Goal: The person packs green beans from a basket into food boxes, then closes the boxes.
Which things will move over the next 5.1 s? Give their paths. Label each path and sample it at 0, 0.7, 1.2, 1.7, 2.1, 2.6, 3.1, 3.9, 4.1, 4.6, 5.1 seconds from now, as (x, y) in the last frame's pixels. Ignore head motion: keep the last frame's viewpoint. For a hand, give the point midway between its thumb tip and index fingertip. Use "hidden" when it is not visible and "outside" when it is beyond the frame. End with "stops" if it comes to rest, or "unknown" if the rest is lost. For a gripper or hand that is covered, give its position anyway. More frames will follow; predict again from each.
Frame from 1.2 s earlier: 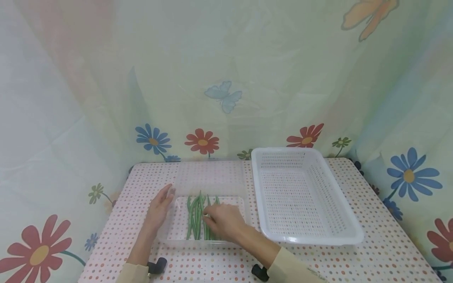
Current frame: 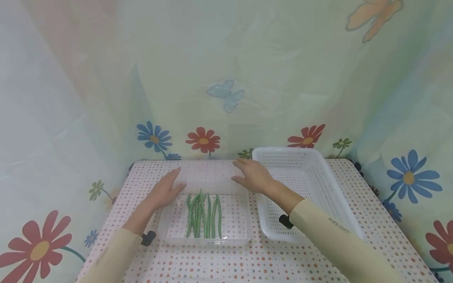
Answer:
translucent plastic box lid: (210, 177) (210, 177) (210, 177) (209, 176) (208, 169) (208, 163) (205, 159) (200, 148) (200, 157) (203, 185) (203, 201)
left hand: (191, 175) (190, 172) (190, 175) (189, 174) (191, 168) (192, 160) (185, 153) (168, 136) (168, 137) (178, 154) (184, 171)
right hand: (242, 170) (244, 173) (245, 174) (245, 176) (239, 175) (245, 169) (247, 164) (252, 134) (252, 133) (249, 154) (247, 174)

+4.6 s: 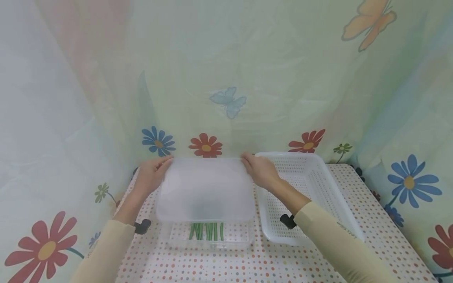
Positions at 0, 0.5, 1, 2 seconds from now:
translucent plastic box lid: (206, 189) (206, 205) (207, 210) (207, 213)
left hand: (182, 158) (187, 175) (189, 181) (190, 183)
right hand: (251, 159) (249, 178) (250, 185) (248, 186)

